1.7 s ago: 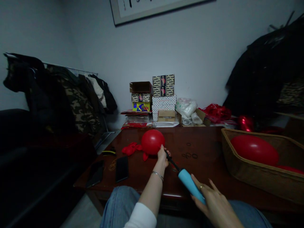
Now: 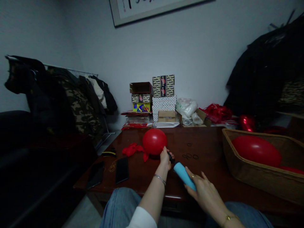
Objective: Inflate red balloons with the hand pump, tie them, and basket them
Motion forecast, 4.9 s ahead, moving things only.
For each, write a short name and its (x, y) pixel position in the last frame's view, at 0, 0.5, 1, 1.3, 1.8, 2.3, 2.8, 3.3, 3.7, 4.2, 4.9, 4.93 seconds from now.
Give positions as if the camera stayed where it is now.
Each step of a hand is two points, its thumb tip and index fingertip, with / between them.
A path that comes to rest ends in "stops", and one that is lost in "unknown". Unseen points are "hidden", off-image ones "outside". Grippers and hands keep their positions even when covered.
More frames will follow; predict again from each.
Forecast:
red inflated balloon: (155, 141) (156, 143) (154, 142) (154, 142) (158, 141) (155, 141) (155, 143) (159, 142) (166, 145) (179, 156) (167, 156) (167, 156)
blue hand pump: (183, 175) (188, 181) (198, 193) (181, 174) (181, 173) (199, 184) (208, 164) (209, 165) (205, 169) stops
left hand: (164, 145)/(168, 151) (165, 145)/(169, 151) (162, 143)/(165, 148) (163, 145)/(166, 149) (167, 146)/(168, 150) (163, 147)/(165, 150) (164, 150)/(165, 153) (164, 152)/(164, 155) (167, 147)/(165, 153) (166, 154)/(160, 157) (160, 153)/(160, 149) (160, 153)/(160, 149)
right hand: (189, 184)/(184, 168) (195, 193)/(190, 175) (204, 206)/(197, 185) (187, 182)/(183, 166) (187, 183)/(184, 167) (205, 197)/(201, 178) (208, 168)/(212, 161) (205, 166)/(211, 158) (176, 158)/(177, 141) (167, 161)/(167, 146) (168, 160)/(171, 142) (168, 160)/(170, 143)

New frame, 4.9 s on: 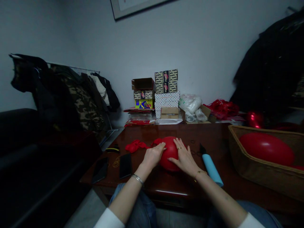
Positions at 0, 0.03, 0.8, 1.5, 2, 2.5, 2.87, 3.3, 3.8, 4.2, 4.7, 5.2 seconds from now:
red inflated balloon: (170, 153) (170, 153) (164, 152) (165, 150) (162, 147) (167, 148) (165, 156) (164, 152) (159, 152) (155, 152) stops
left hand: (163, 150)/(163, 146) (163, 150)/(162, 146) (163, 150)/(163, 145) (160, 148)/(159, 143) (158, 147)/(160, 140) (161, 149)/(159, 143) (161, 151)/(163, 143) (157, 147)/(155, 142) (160, 148)/(163, 140) stops
right hand: (170, 157)/(174, 139) (171, 157)/(173, 140) (166, 160)/(166, 142) (162, 157)/(166, 140) (166, 155)/(168, 138) (162, 154)/(169, 138) (163, 161)/(166, 140) (162, 160)/(164, 143) (159, 159)/(169, 136) (159, 161)/(165, 138) (176, 166)/(174, 159) (176, 173)/(172, 169)

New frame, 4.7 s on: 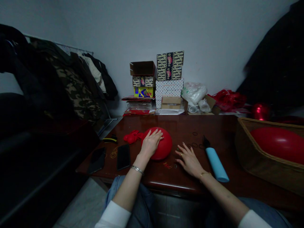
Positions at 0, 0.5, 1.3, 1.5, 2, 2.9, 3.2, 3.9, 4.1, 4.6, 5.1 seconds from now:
small clear balloon clip: (176, 166) (176, 166) (176, 164) (175, 156) (164, 138) (164, 137) (162, 140) hidden hidden hidden hidden
left hand: (161, 139)/(163, 134) (161, 139)/(164, 135) (161, 140)/(164, 135) (161, 140)/(165, 136) (162, 140)/(165, 135) (161, 140)/(164, 136) (160, 140)/(163, 136) (162, 141)/(166, 136) (163, 142)/(168, 138) (158, 139)/(162, 136) (155, 137)/(155, 130)
right hand: (178, 159)/(175, 152) (177, 166)/(172, 161) (178, 164)/(176, 165) (177, 155)/(175, 155) (167, 137)/(165, 137) (167, 138)/(165, 137) (165, 140)/(163, 142) (170, 140)/(164, 133) (170, 137)/(167, 130) (162, 142)/(168, 128) (156, 143)/(155, 133)

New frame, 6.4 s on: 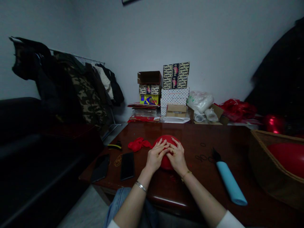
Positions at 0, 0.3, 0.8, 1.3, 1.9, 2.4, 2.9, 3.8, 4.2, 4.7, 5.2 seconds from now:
red inflated balloon: (168, 152) (169, 153) (169, 153) (172, 153) (172, 153) (173, 154) (172, 157) (172, 157) (171, 158) (170, 160) (165, 163)
left hand: (167, 150)/(169, 145) (165, 150)/(168, 145) (166, 152)/(168, 148) (167, 156)/(169, 154) (165, 161)/(166, 159) (167, 157)/(167, 155) (170, 157)/(171, 156) (170, 158)/(172, 158) (167, 153)/(169, 154) (166, 156)/(161, 163) (159, 145)/(161, 138)
right hand: (166, 151)/(162, 150) (166, 151)/(162, 150) (168, 153)/(164, 155) (169, 154)/(165, 156) (167, 156)/(165, 159) (170, 158)/(167, 160) (171, 158)/(168, 161) (171, 161)/(168, 163) (171, 160)/(168, 162) (169, 156)/(167, 156) (168, 150)/(165, 148)

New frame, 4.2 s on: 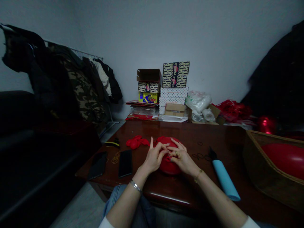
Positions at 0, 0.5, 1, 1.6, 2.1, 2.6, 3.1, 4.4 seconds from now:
red inflated balloon: (169, 156) (168, 158) (163, 161) (166, 156) (167, 156) (168, 157) (168, 157) (164, 153)
small clear balloon clip: hidden hidden (163, 149) (164, 147) (165, 148) (166, 150) (167, 151) (165, 141)
left hand: (165, 150)/(168, 152) (164, 154)/(159, 161) (158, 143)/(160, 136) (165, 150)/(166, 146) (166, 153)/(169, 154) (168, 156)/(169, 157) (164, 151)/(166, 153) (161, 145)/(163, 145)
right hand: (169, 158)/(166, 160) (168, 154)/(166, 154) (167, 148)/(164, 146) (164, 150)/(161, 146) (169, 151)/(165, 142) (172, 150)/(166, 150) (172, 155)/(173, 157) (169, 141)/(169, 135)

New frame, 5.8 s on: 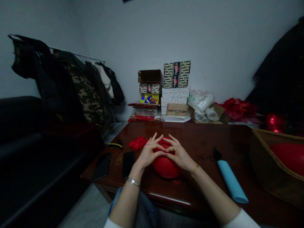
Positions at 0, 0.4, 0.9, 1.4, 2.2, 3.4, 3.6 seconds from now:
red inflated balloon: (167, 159) (168, 160) (168, 160) (169, 157) (173, 153) (168, 154) (166, 151)
left hand: (165, 154)/(166, 151) (166, 155)/(166, 154) (164, 151)/(165, 151) (168, 151)/(171, 148) (165, 150)/(167, 147) (171, 161)/(168, 139) (167, 158)/(169, 142)
right hand: (165, 153)/(164, 155) (165, 158)/(165, 159) (167, 156)/(166, 156) (171, 148)/(169, 149) (169, 150)/(165, 148) (170, 148)/(167, 148) (167, 150)/(167, 150)

